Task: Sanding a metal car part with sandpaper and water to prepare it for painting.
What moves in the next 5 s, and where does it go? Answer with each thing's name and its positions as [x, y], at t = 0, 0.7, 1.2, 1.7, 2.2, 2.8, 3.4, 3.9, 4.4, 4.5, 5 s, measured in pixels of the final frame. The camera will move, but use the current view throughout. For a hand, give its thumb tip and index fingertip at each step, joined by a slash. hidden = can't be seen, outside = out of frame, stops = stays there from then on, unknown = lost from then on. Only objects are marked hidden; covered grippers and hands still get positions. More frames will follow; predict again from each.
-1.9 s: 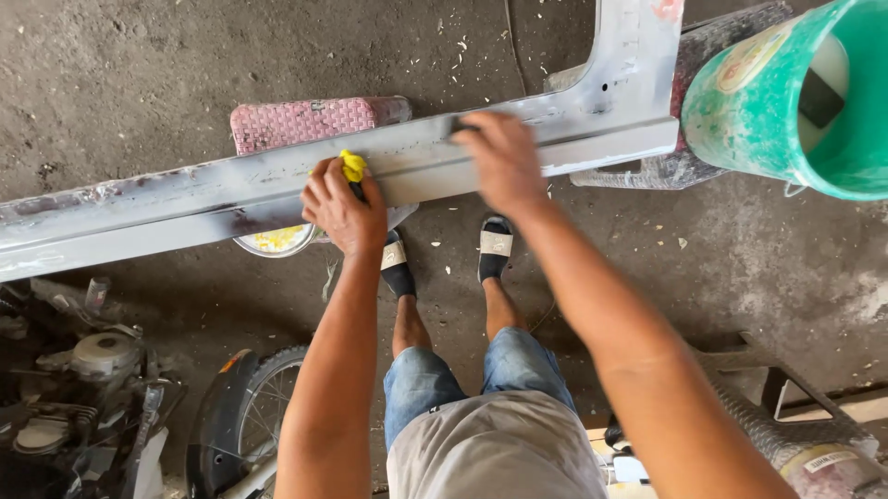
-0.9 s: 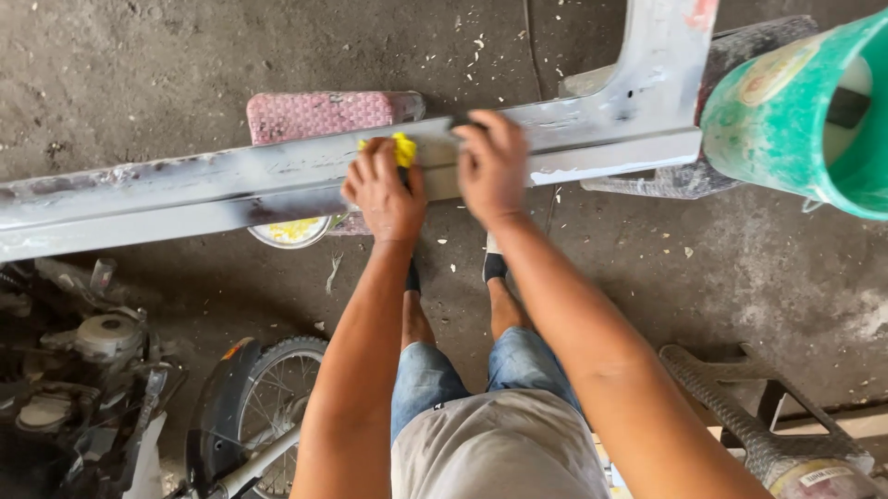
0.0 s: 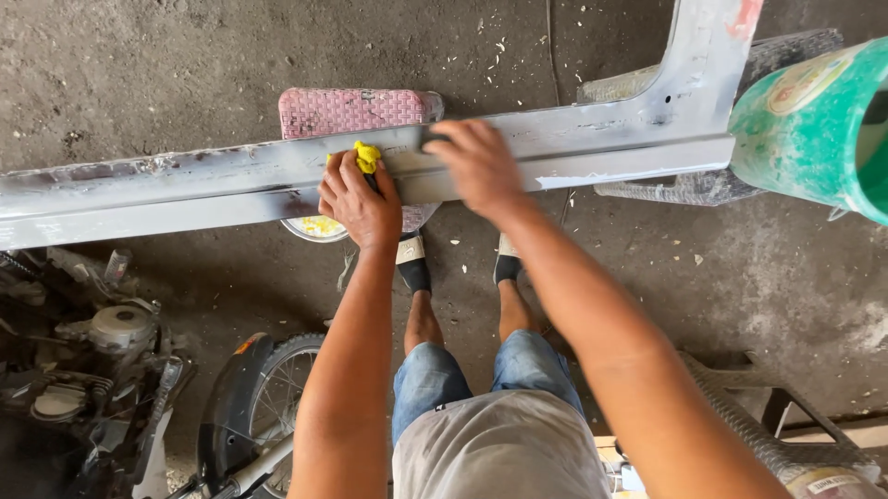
small black sandpaper block: [434, 139] [417, 140] [374, 145] [500, 137] [552, 122] [525, 124] [427, 149] [502, 134] [568, 125] [586, 123] [478, 139]
right hand: [451, 156]/[432, 146] [435, 160]/[419, 149] [392, 160]/[380, 151] [508, 154]/[498, 147] [552, 148]/[540, 135] [535, 142]/[519, 130] [446, 162]/[428, 157] [515, 154]/[497, 145] [577, 145]/[569, 129] [592, 146]/[586, 129] [495, 153]/[476, 149]

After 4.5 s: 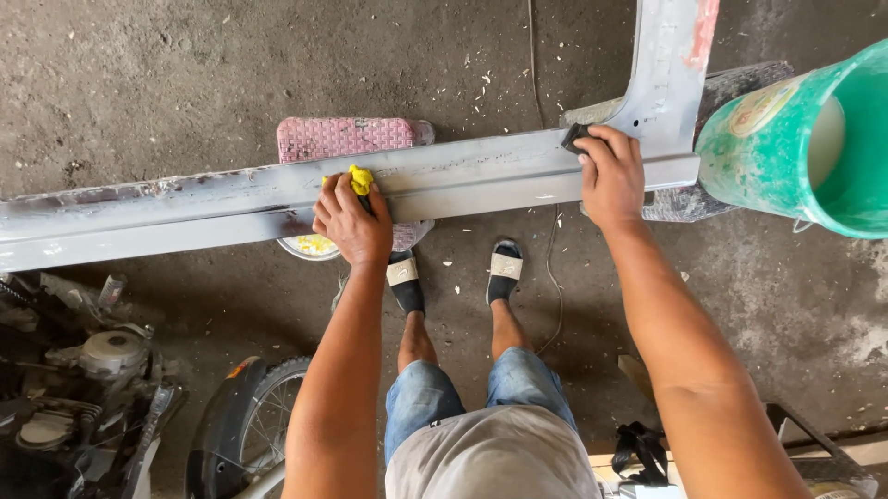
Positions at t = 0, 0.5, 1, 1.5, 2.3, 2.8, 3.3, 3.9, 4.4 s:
small black sandpaper block: [577, 139] [477, 153] [646, 141] [529, 157] [536, 159] [658, 170] [696, 180] [695, 187] [661, 180]
yellow and gray rag: [361, 182] [362, 182] [554, 164] [467, 179] stops
left hand: [372, 186]/[348, 173] [375, 186]/[350, 175] [552, 176]/[544, 149] [474, 189]/[456, 170] stops
right hand: [584, 159]/[577, 144] [494, 167]/[475, 163] [639, 158]/[647, 142] [550, 168]/[535, 155] [553, 176]/[538, 165] [649, 184]/[662, 167] [681, 192]/[699, 175] [682, 200]/[700, 184] [657, 196]/[652, 175]

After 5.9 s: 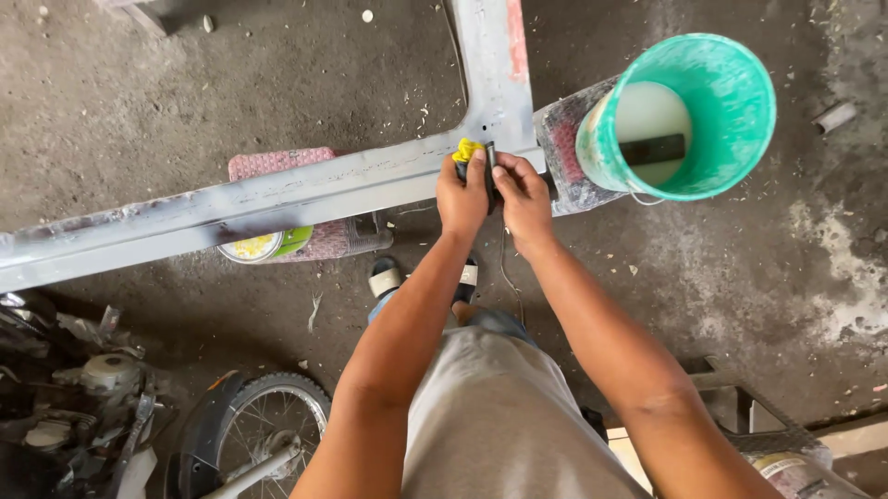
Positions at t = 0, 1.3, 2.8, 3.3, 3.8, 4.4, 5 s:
small black sandpaper block: [491, 166] [744, 125] [670, 115] [652, 118] [726, 115] [718, 124] [727, 109]
yellow and gray rag: [469, 154] [717, 121] [638, 149] [745, 129] [749, 98] [785, 97] [777, 99]
left hand: [479, 152]/[472, 159] [716, 122]/[711, 94] [667, 120]/[658, 118] [646, 125]/[637, 118] [737, 115]/[724, 112] [731, 123]/[728, 115] [729, 125]/[720, 121]
right hand: [497, 171]/[492, 158] [735, 131]/[737, 124] [623, 160]/[614, 147] [763, 139]/[760, 124] [767, 86]/[760, 88] [796, 82]/[797, 71] [790, 85]/[791, 81]

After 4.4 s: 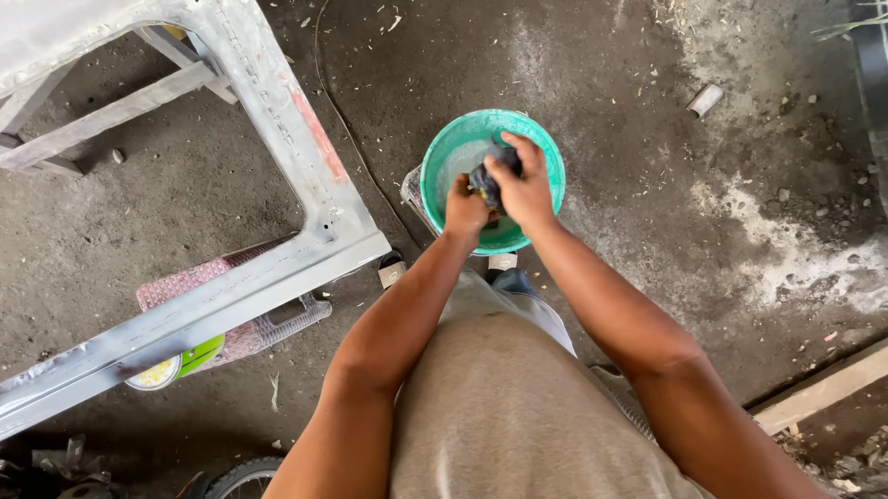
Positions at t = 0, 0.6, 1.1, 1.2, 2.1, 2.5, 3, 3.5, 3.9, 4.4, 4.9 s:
small black sandpaper block: [479, 187] [482, 172] [454, 179] [456, 179] [444, 198] [426, 211] [435, 194] [496, 186] [452, 199] [378, 211] [224, 346]
yellow and gray rag: [497, 168] [500, 166] [500, 174] [492, 183] [466, 170] [451, 197] [445, 212] [508, 201] [481, 202] [410, 205] [312, 256]
left hand: [488, 185]/[486, 177] [487, 187]/[482, 183] [454, 189]/[445, 185] [454, 189]/[447, 185] [443, 205]/[435, 202] [425, 221]/[418, 219] [433, 205]/[424, 201] [493, 197]/[483, 189] [453, 208]/[446, 208] [383, 221]/[373, 222] [230, 355]/[226, 355]
right hand: [496, 156]/[502, 141] [502, 154]/[509, 147] [502, 174]/[511, 154] [495, 178]/[500, 152] [487, 172]/[481, 154] [457, 216]/[444, 210] [485, 227]/[469, 218] [513, 178]/[494, 181] [485, 176]/[488, 173] [405, 187]/[406, 179] [304, 278]/[307, 247]

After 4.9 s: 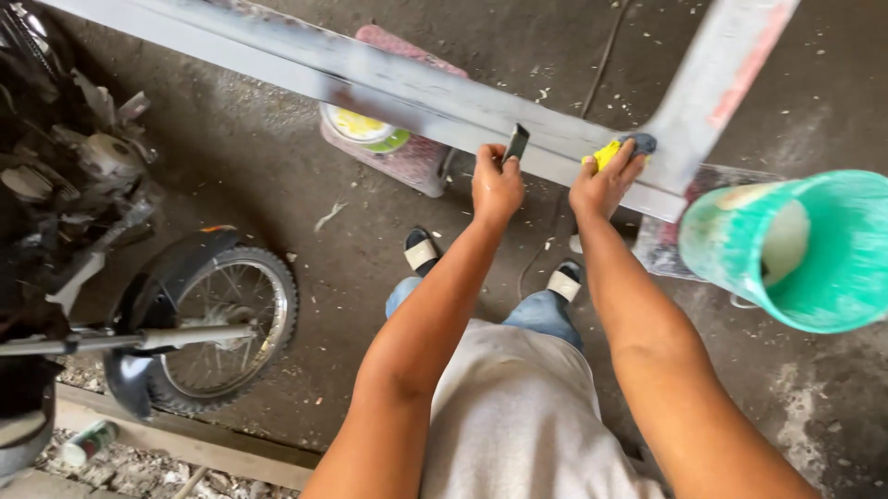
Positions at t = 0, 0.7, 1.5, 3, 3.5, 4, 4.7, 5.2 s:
small black sandpaper block: [515, 144] [307, 80] outside [272, 28] [275, 36] [262, 33] outside outside
yellow and gray rag: [622, 150] [358, 65] [230, 18] outside outside outside outside outside
left hand: [513, 157]/[501, 151] [307, 93]/[300, 81] [151, 14]/outside [258, 59]/[255, 31] [261, 70]/[257, 37] [252, 65]/[254, 39] [147, 12]/outside [139, 2]/outside
right hand: [586, 157]/[628, 139] [347, 98]/[353, 55] [235, 55]/[210, 15] [290, 26]/outside [282, 21]/outside [284, 23]/outside [288, 30]/outside [268, 17]/outside

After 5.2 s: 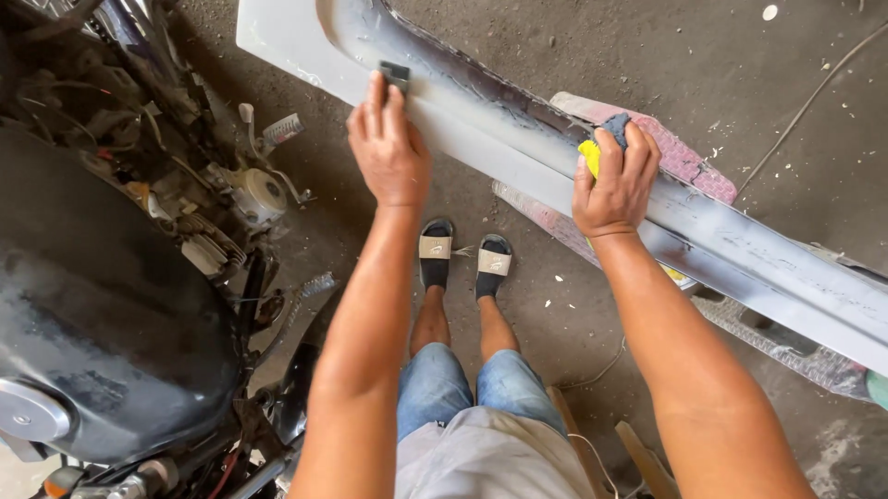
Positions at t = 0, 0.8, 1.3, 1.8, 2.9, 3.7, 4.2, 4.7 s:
small black sandpaper block: [393, 80] [559, 173] [587, 185] [605, 213] [580, 194] [482, 153] [421, 122] [218, 27]
yellow and gray rag: [604, 143] [609, 141] [634, 148] [680, 175] [657, 182] [652, 188] [627, 183] [317, 12]
left hand: [407, 113]/[401, 94] [527, 202]/[539, 173] [559, 224]/[573, 203] [569, 239]/[594, 210] [552, 203]/[577, 190] [454, 156]/[484, 149] [404, 138]/[427, 117] [214, 43]/[206, 11]
right hand: [579, 160]/[599, 129] [589, 161]/[608, 129] [628, 184]/[637, 152] [726, 199]/[745, 187] [644, 190]/[680, 173] [640, 196]/[677, 179] [625, 192]/[642, 174] [304, 19]/outside

